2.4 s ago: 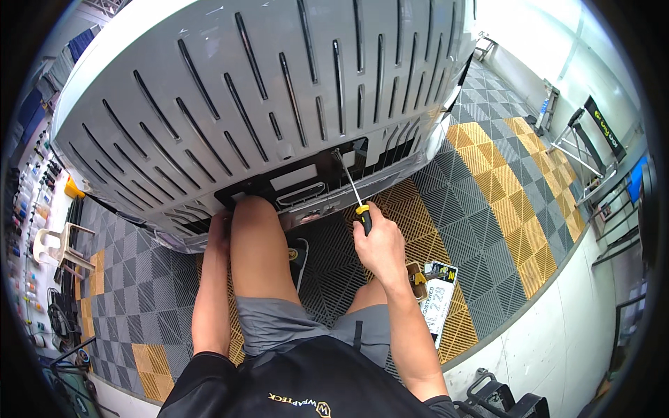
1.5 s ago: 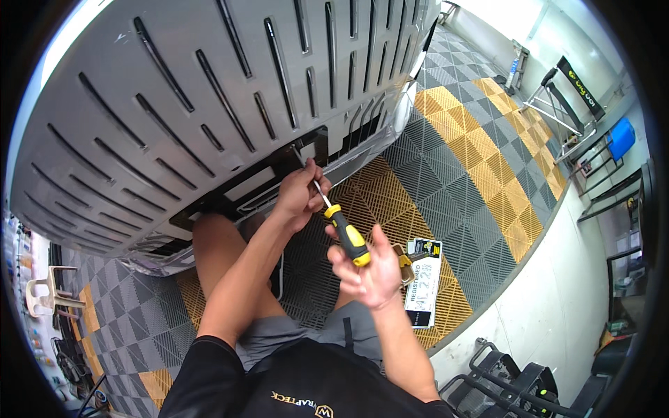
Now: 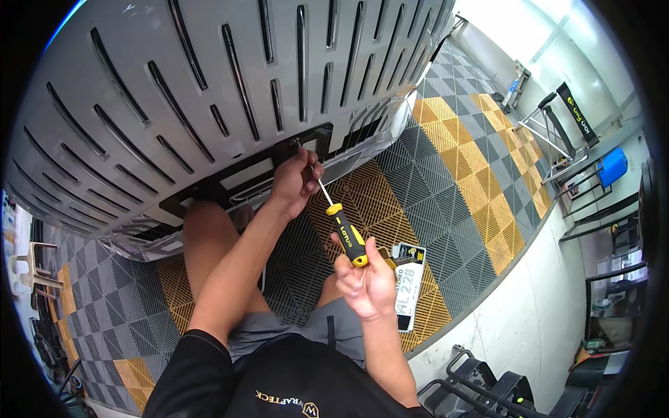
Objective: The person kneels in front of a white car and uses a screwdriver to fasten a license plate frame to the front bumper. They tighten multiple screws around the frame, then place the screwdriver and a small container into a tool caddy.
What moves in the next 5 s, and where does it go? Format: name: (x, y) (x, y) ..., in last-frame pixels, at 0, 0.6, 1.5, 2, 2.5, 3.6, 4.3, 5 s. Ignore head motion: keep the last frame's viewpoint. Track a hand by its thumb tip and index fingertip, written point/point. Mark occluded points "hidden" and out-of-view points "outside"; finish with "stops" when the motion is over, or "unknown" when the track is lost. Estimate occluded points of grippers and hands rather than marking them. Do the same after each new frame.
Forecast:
left hand: (301, 145)/(312, 162) (305, 144)/(319, 159) (356, 201)/(351, 210) (349, 198)/(348, 204) (339, 186)/(344, 190) (308, 154)/(317, 172) (308, 153)/(318, 171) (304, 147)/(313, 167)
right hand: (373, 243)/(346, 229) (348, 251)/(358, 216) (387, 233)/(349, 238) (379, 234)/(345, 233) (383, 240)/(348, 227) (362, 253)/(326, 242) (345, 243)/(363, 234) (365, 239)/(356, 228)

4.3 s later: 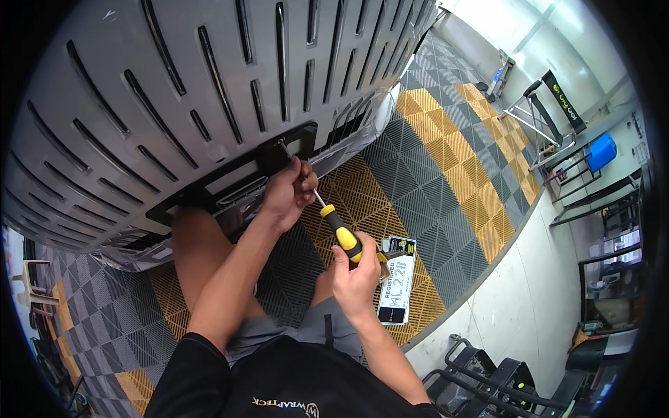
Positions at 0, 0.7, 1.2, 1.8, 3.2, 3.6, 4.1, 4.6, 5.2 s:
left hand: (293, 156)/(304, 174) (288, 151)/(298, 171) (285, 147)/(297, 166) (282, 147)/(294, 162) (279, 143)/(288, 146) (297, 163)/(300, 169) (296, 163)/(302, 153) (298, 159)/(306, 153) (281, 145)/(289, 151)
right hand: (335, 246)/(352, 236) (355, 241)/(346, 230) (355, 248)/(347, 232) (329, 248)/(353, 221) (352, 238)/(365, 217) (353, 239)/(350, 221) (315, 188)/(311, 199) (313, 182)/(305, 196) (306, 184)/(309, 188)

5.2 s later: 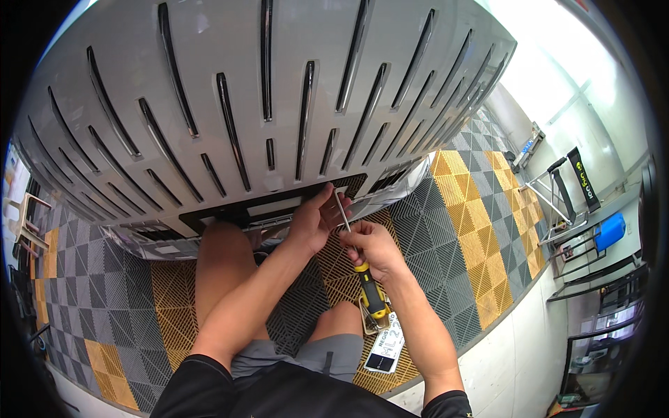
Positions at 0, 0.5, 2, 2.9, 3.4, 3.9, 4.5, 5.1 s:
yellow and black screwdriver: (362, 268) (372, 263) (324, 247) (316, 235) (388, 341) (371, 349) (354, 291) (415, 389)
black license plate frame: (274, 207) (274, 207) (272, 205) (272, 205) (294, 196) (290, 195) (292, 211) (407, 327)
small metal screw: hidden hidden (336, 187) (386, 274) (403, 304) hidden hidden hidden
left hand: (329, 187)/(334, 194) (328, 187)/(334, 191) (298, 192)/(318, 195) (301, 193)/(319, 195) (291, 186)/(307, 185) (289, 191)/(292, 199) (284, 200)/(293, 205) (407, 318)/(405, 319)
right hand: (345, 231)/(346, 235) (345, 222)/(349, 227) (340, 185)/(326, 198) (337, 182)/(327, 189) (397, 303)/(395, 304) (386, 312)/(387, 310) (372, 252)/(366, 249) (422, 367)/(428, 352)

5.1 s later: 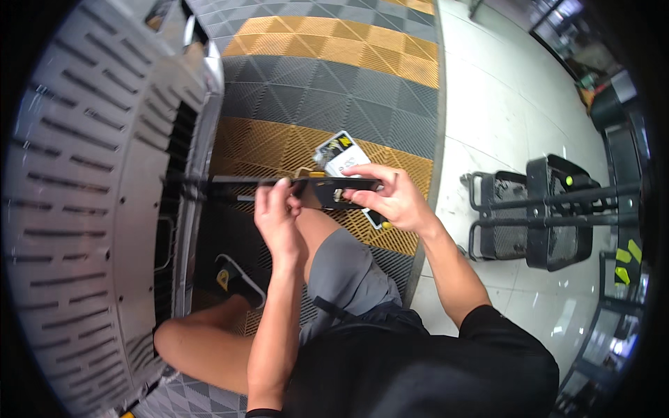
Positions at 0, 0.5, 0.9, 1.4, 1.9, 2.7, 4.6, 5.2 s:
yellow and black screwdriver: (386, 224) (417, 231) (414, 233) hidden hidden (464, 207) hidden (497, 285)
black license plate frame: (282, 191) (376, 170) (365, 184) (361, 183) (365, 190) (432, 173) (493, 234) (494, 232)
white license plate: (347, 165) (347, 165) (347, 165) (362, 175) (366, 180) (464, 164) (506, 240) (508, 244)
left hand: (278, 183)/(283, 184) (369, 189)/(369, 194) (366, 206)/(350, 206) (358, 203)/(346, 202) (362, 201)/(353, 205) (411, 161)/(416, 158) (399, 241)/(401, 240) (398, 227)/(400, 228)
right hand: (359, 198)/(348, 179) (416, 196)/(415, 197) (403, 203)/(407, 206) (374, 180)/(384, 175) (376, 190)/(381, 187) (457, 171)/(451, 164) (510, 244)/(515, 242) (507, 241)/(509, 244)

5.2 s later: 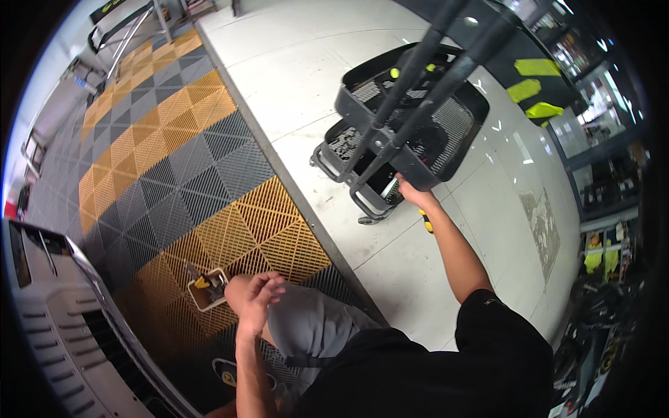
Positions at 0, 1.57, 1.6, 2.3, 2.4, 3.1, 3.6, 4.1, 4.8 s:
yellow and black screwdriver: (424, 215) hidden hidden (581, 267) (567, 246) (535, 155) (624, 302) hidden (537, 68)
beige tool container: (208, 289) (67, 191) (54, 186) hidden hidden hidden (599, 161) hidden hidden
clear organizer box with neon yellow latches: hidden (490, 0) (490, 0) (490, 0) (534, 66) (474, 40) stops
left hand: (271, 280)/(277, 276) (53, 205)/(70, 225) (42, 205)/(59, 229) unknown
right hand: (396, 175)/(402, 173) (516, 74)/(520, 49) (517, 76)/(519, 57) (563, 177)/(553, 185) (548, 164)/(541, 182) (526, 119)/(511, 121) (631, 250)/(622, 242) unknown

